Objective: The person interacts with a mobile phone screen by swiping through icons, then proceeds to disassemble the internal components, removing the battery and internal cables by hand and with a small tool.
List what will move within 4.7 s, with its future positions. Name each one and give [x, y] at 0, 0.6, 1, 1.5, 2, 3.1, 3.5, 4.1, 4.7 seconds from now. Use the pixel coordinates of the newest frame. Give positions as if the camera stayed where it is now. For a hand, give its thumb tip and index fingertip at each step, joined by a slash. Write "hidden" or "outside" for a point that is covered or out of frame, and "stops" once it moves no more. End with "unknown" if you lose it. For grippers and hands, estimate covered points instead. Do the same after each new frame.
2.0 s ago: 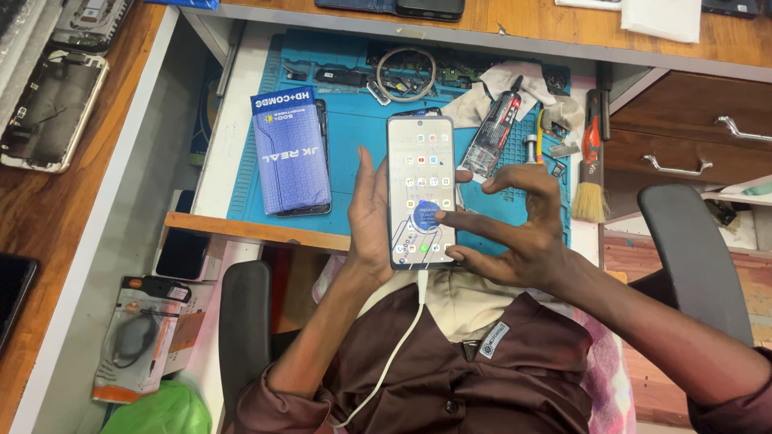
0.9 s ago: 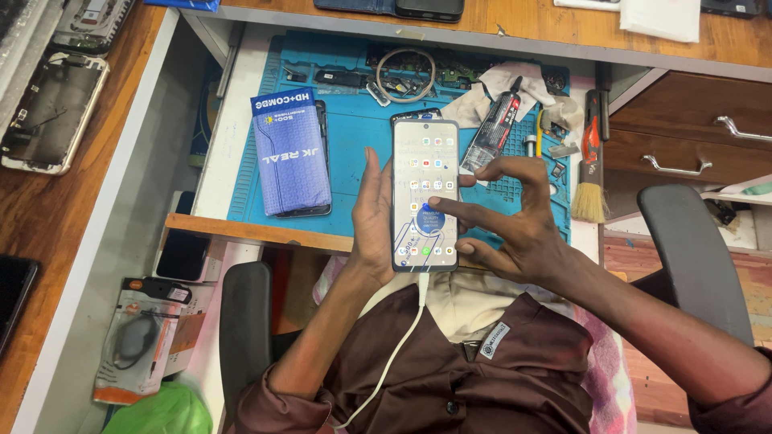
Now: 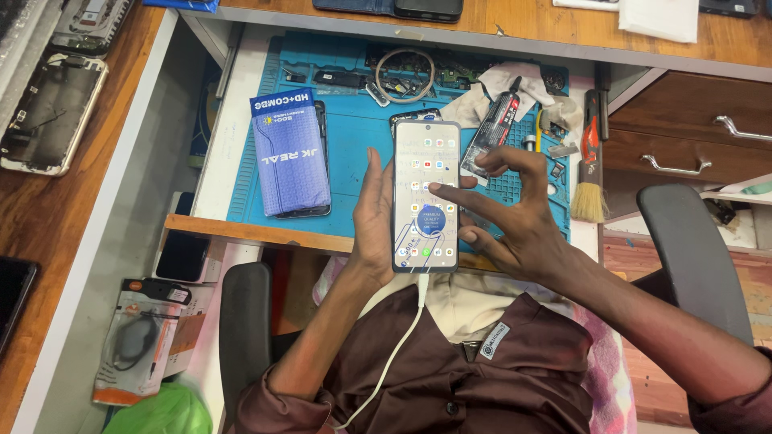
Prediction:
left hand: [366, 151]/[439, 143] [377, 152]/[454, 153] [379, 154]/[455, 151] [375, 154]/[448, 152] [371, 153]/[444, 151] [375, 152]/[442, 148] [374, 153]/[442, 149] [373, 155]/[434, 147] [373, 154]/[431, 147]
right hand: [459, 231]/[442, 191] [469, 205]/[449, 160] [471, 194]/[458, 145] [456, 240]/[436, 193] [472, 269]/[448, 246] [455, 305]/[420, 258] [452, 305]/[417, 259] [452, 302]/[417, 256] [446, 279]/[427, 237]

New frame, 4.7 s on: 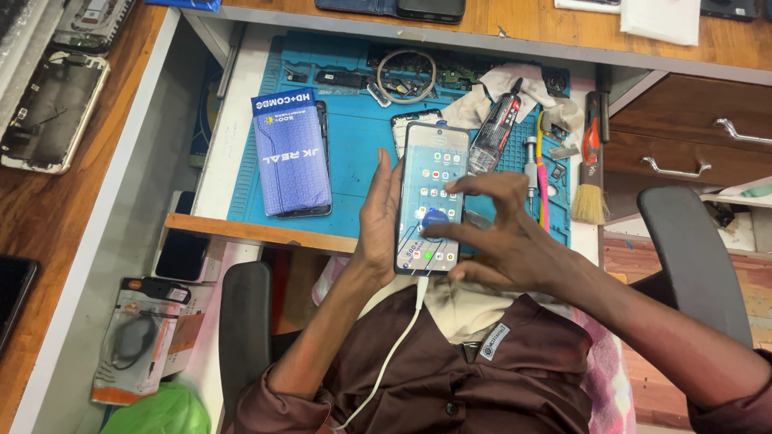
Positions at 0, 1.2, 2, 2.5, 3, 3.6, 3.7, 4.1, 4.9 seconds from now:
smartphone with blue round screen sticker: [432, 199] [442, 215] [440, 216] [432, 210] [425, 208] [418, 202] stops
left hand: [375, 153]/[433, 147] [383, 158]/[463, 164] [384, 160]/[464, 165] [374, 153]/[459, 161] [363, 149]/[449, 155] [356, 146]/[440, 150] [354, 146]/[440, 151] [354, 146]/[439, 152] [357, 146]/[434, 154]
right hand: [447, 279]/[428, 236] [471, 238]/[456, 191] [478, 211]/[469, 169] [467, 226]/[455, 188] [473, 223]/[450, 183] [475, 247]/[449, 204] [468, 279]/[436, 228] [464, 257]/[444, 214] [452, 299]/[424, 252]

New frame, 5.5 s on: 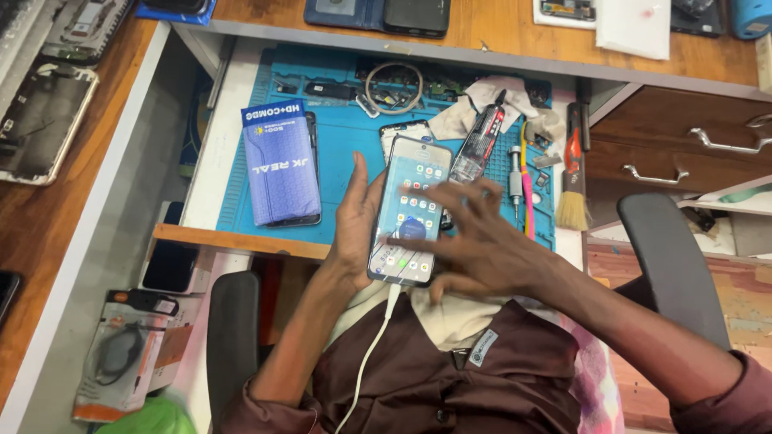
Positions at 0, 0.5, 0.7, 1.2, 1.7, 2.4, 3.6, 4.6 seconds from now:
smartphone with blue round screen sticker: [410, 210] [415, 215] [417, 216] [418, 218] [417, 215] [424, 216] [430, 220] [413, 211]
left hand: [353, 156]/[422, 161] [360, 161]/[428, 171] [362, 162]/[432, 174] [364, 160]/[437, 169] [362, 161]/[437, 171] [367, 169]/[445, 168] [377, 170]/[451, 172] [351, 156]/[434, 158]
right hand: [428, 302]/[396, 250] [432, 247]/[417, 201] [439, 219]/[422, 175] [444, 211]/[422, 166] [454, 213]/[433, 170] [471, 205]/[460, 172] [457, 230]/[432, 187] [463, 260]/[441, 202]

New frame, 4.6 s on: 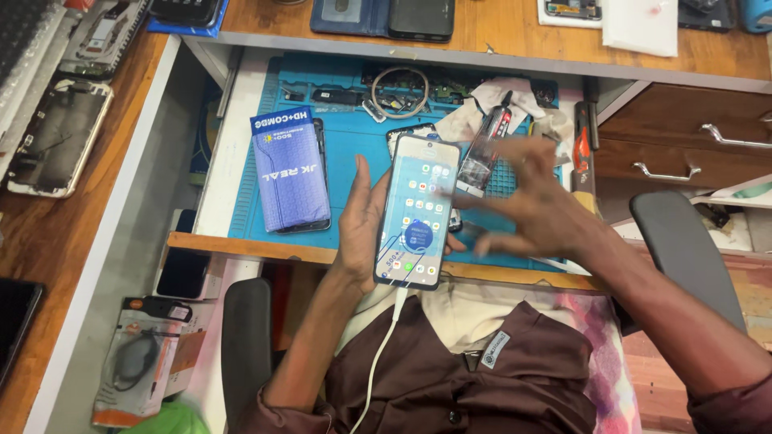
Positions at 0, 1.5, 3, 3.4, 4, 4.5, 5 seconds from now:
left hand: [354, 159]/[437, 157] [346, 155]/[427, 157] [361, 160]/[431, 165] [368, 162]/[432, 164] [369, 161]/[429, 161] [376, 161]/[431, 166] [382, 166]/[439, 169]
right hand: [470, 258]/[445, 201] [455, 295]/[428, 265] [433, 309]/[399, 263] [437, 258]/[408, 215] [446, 240]/[416, 196] [440, 249]/[415, 202] [443, 259]/[417, 209]

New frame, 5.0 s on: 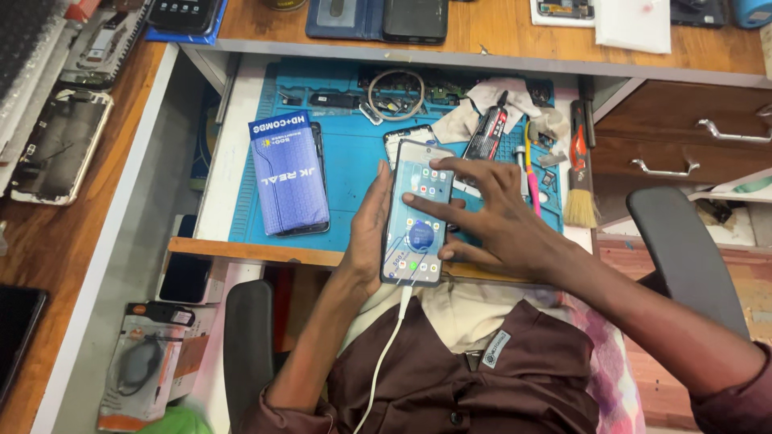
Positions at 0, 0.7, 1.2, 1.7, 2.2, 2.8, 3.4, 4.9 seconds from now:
right hand: [439, 258]/[412, 209] [443, 239]/[417, 193] [445, 241]/[416, 191] [446, 221]/[419, 184] [449, 259]/[409, 215] [474, 236]/[427, 212] [468, 241]/[431, 214] [466, 246]/[425, 210]

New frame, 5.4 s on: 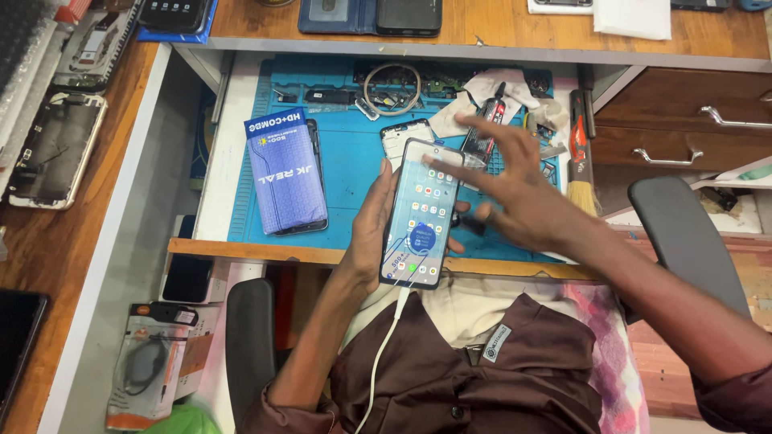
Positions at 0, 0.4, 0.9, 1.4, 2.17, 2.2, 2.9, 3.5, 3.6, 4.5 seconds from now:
smartphone with blue round screen sticker: [422, 213] [411, 206] [423, 215] [429, 218] [409, 202] [409, 202] [408, 202] [412, 219] [406, 219] [332, 190]
white charging cable: [378, 359] [381, 357] [380, 360] [373, 361] [386, 359] [386, 358] [385, 359] [396, 375] [390, 378] [412, 380]
left hand: [378, 164]/[445, 170] [358, 160]/[426, 161] [363, 166]/[424, 162] [369, 169]/[447, 167] [346, 161]/[426, 154] [345, 161]/[424, 154] [350, 165]/[422, 154] [414, 210]/[432, 159] [389, 206]/[434, 167] [329, 167]/[330, 146]
right hand: [469, 212]/[430, 166] [465, 308]/[423, 266] [444, 301]/[401, 257] [458, 224]/[432, 172] [438, 318]/[421, 280] [437, 319]/[419, 281] [454, 233]/[439, 205] [447, 245]/[447, 151] [437, 261]/[434, 165] [404, 337]/[395, 344]

